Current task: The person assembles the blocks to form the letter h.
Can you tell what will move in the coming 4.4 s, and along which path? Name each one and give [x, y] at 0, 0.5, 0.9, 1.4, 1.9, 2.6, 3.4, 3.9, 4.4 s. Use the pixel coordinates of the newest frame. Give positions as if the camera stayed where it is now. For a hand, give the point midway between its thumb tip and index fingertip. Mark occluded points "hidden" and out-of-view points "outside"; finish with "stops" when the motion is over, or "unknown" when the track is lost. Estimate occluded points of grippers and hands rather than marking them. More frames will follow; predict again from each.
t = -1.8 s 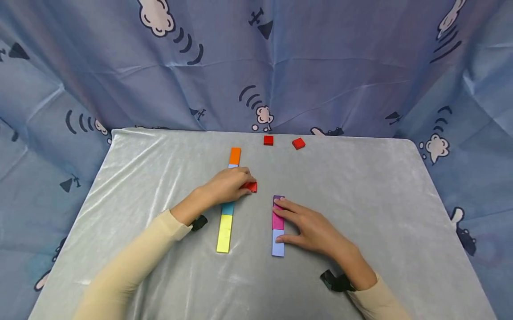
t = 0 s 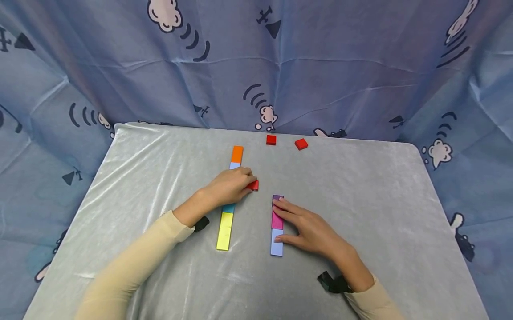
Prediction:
red square block: [271, 140] [271, 140] [271, 140] [271, 140] [271, 140] [271, 145] [271, 151] [270, 156] [269, 175]
left hand: [263, 187] [265, 185] [269, 172] [278, 156] [281, 149] [285, 143] [279, 154] [279, 159] [281, 175]

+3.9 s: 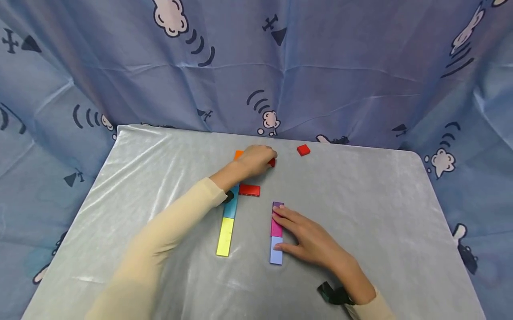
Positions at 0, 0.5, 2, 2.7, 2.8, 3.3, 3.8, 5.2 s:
red square block: [272, 162] [270, 181] [265, 192] stops
left hand: [281, 165] [283, 181] [276, 192] [276, 192] [275, 192] [276, 192] [283, 187] [315, 155]

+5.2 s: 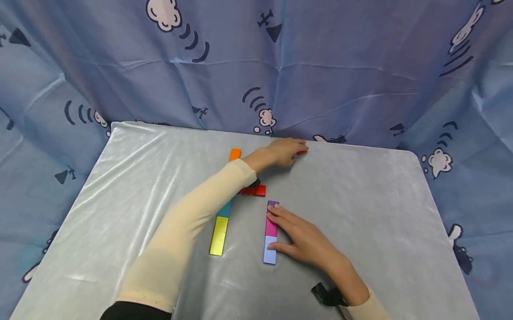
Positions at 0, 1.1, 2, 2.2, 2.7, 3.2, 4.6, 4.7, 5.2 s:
red square block: [302, 151] [286, 161] [282, 176] [282, 176] [282, 179] [276, 188] [273, 196] stops
left hand: [311, 154] [297, 165] [294, 179] [291, 176] [293, 182] [286, 189] [284, 196] stops

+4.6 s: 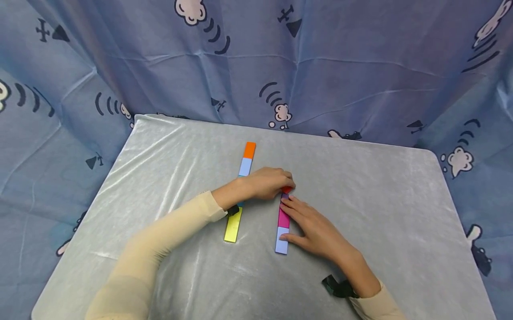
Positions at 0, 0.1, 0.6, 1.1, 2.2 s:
left hand: [297, 189] [297, 189] [297, 190] [296, 191] [287, 185]

